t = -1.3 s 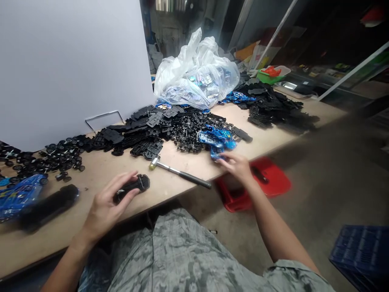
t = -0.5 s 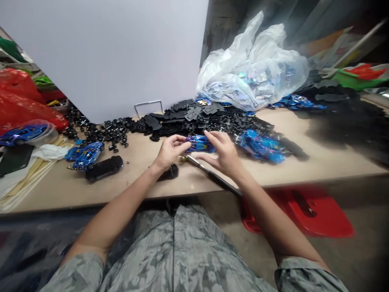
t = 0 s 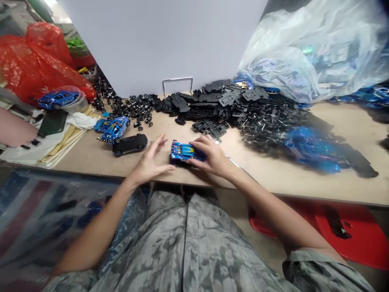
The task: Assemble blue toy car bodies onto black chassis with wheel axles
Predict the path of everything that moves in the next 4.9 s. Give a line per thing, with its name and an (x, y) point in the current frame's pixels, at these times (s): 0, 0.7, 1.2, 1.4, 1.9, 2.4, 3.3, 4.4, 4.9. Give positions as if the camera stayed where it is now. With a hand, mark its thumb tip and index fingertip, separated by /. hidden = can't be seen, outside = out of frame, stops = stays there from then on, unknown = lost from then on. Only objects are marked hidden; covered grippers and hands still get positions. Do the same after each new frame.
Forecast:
blue toy car body: (186, 152) (182, 157) (183, 157) (183, 157) (184, 157) (184, 157) (186, 157) (187, 161) (190, 165)
left hand: (176, 167)/(166, 134) (176, 169)/(172, 138) (176, 168)/(174, 139) (176, 169)/(174, 139) (176, 168)/(175, 140) (176, 168)/(175, 141) (176, 168)/(174, 140) (185, 159)/(181, 147) (187, 173)/(183, 160)
right hand: (187, 160)/(187, 145) (183, 165)/(181, 151) (190, 166)/(185, 149) (191, 165)/(186, 150) (191, 165)/(186, 151) (191, 166)/(186, 151) (196, 166)/(191, 151) (199, 171)/(196, 151) (201, 165)/(200, 153)

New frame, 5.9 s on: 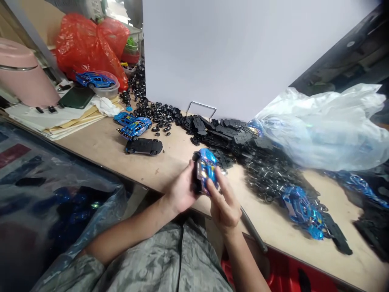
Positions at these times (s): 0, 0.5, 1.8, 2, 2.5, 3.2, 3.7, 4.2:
left hand: (192, 160)/(211, 160) (188, 160)/(210, 161) (194, 161)/(214, 164) (194, 163)/(213, 165) (197, 162)/(211, 169) (212, 175)/(213, 174) (216, 180)/(215, 176) (218, 183)/(215, 180)
right hand: (210, 193)/(210, 183) (205, 193)/(199, 184) (211, 196)/(207, 189) (208, 197)/(202, 189) (206, 198)/(199, 189) (210, 202)/(204, 195) (207, 204)/(204, 198) (209, 206)/(204, 199)

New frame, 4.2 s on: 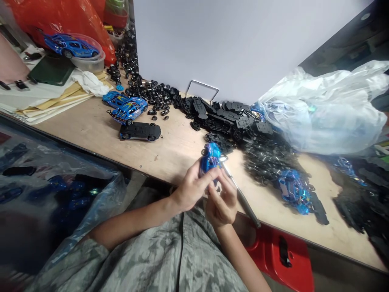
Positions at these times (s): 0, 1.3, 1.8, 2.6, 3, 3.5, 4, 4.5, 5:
blue toy car body: (211, 161) (204, 177) (203, 178) (200, 179) (200, 179) (203, 179) (205, 181) (208, 166) (206, 176)
black toy car chassis with wheels: hidden hidden hidden hidden hidden hidden hidden (206, 171) (205, 180)
left hand: (223, 169)/(219, 166) (201, 179)/(198, 174) (201, 181)/(196, 176) (203, 184)/(199, 172) (203, 183)/(200, 170) (204, 182)/(204, 178) (203, 183)/(199, 177) (205, 174)/(204, 162) (202, 184)/(208, 176)
right hand: (211, 191)/(208, 185) (207, 183)/(207, 177) (205, 189)/(205, 176) (210, 174)/(205, 176) (205, 175)/(203, 177) (210, 186)/(205, 177) (211, 186)/(208, 179) (210, 189)/(211, 180) (216, 184)/(215, 176)

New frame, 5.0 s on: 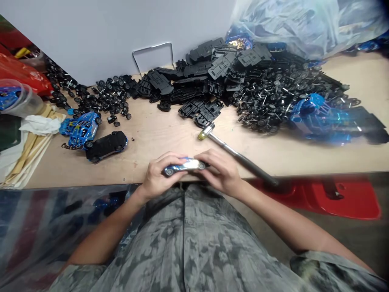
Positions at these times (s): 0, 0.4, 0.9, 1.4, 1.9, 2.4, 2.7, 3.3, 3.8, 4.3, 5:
blue toy car body: (185, 165) (186, 164) (184, 167) (185, 166) (182, 169) (181, 168) (181, 168) (190, 163) (189, 156) (187, 169) (185, 167)
left hand: (186, 174)/(187, 164) (187, 174)/(190, 158) (190, 178)/(189, 164) (188, 175)/(187, 165) (190, 175)/(188, 166) (190, 175)/(189, 165) (190, 173)/(189, 162) (189, 175)/(192, 159) (187, 169)/(177, 145) (192, 179)/(192, 159) (188, 176)/(189, 157)
right hand: (199, 168)/(193, 161) (201, 169)/(195, 161) (200, 174)/(192, 172) (197, 172)/(192, 159) (194, 168)/(189, 168) (193, 168)/(195, 171) (189, 169)/(196, 171) (205, 164)/(199, 156) (200, 166)/(200, 155) (198, 185)/(188, 159) (191, 179)/(188, 163)

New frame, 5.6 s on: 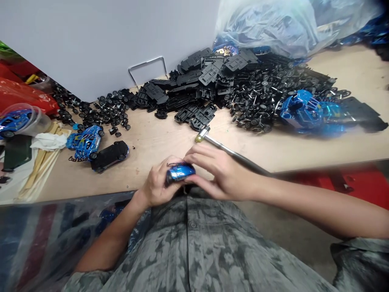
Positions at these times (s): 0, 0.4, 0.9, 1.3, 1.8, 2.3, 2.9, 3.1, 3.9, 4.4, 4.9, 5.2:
blue toy car body: (181, 172) (179, 169) (178, 170) (177, 174) (178, 175) (177, 176) (172, 175) (172, 176) (177, 170) stops
small hammer with black handle: (235, 154) (235, 154) (235, 154) (235, 154) (235, 154) (235, 154) (235, 154) (235, 154) (235, 154) (235, 155) (220, 181) (223, 180)
left hand: (185, 181)/(185, 163) (182, 177)/(183, 164) (180, 178)/(180, 165) (182, 182)/(181, 166) (181, 183)/(183, 168) (182, 186)/(181, 170) (181, 188)/(177, 168) (180, 188)/(178, 169) (185, 184)/(179, 162) (181, 176)/(181, 147) (180, 175)/(178, 157) (180, 174)/(179, 156)
right hand: (188, 178)/(184, 169) (188, 175)/(183, 167) (186, 176)/(182, 171) (185, 180)/(182, 173) (182, 182)/(180, 172) (182, 180)/(180, 176) (181, 183)/(176, 175) (182, 183)/(176, 178) (180, 175)/(180, 170) (233, 158)/(238, 159) (232, 190)/(221, 179) (230, 186)/(219, 176)

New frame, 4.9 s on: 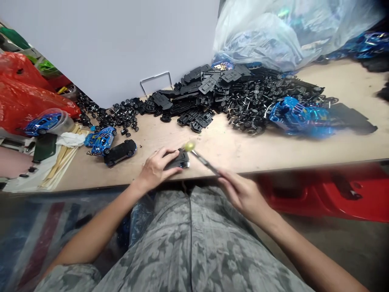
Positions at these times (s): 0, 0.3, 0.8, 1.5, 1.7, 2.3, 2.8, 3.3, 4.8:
blue toy car body: (179, 165) (177, 164) (173, 163) (179, 160) (175, 154) (189, 158) (189, 163) (188, 167) (184, 168)
small hammer with black handle: (215, 170) (217, 171) (232, 157) (217, 167) (227, 145) (230, 150) stops
left hand: (181, 169)/(180, 153) (181, 169)/(181, 153) (176, 154)/(177, 151) (182, 168)/(178, 151) (181, 163)/(177, 148) (187, 168)/(189, 152) (187, 173)/(189, 158) (188, 176)/(192, 160) (186, 179)/(188, 161)
right hand: (226, 180)/(216, 172) (225, 178)/(216, 170) (238, 172)/(232, 158) (228, 179)/(218, 162) (233, 159)/(228, 144) (196, 163)/(191, 152) (197, 167)/(192, 160) (197, 171)/(191, 166) (189, 171)/(186, 167)

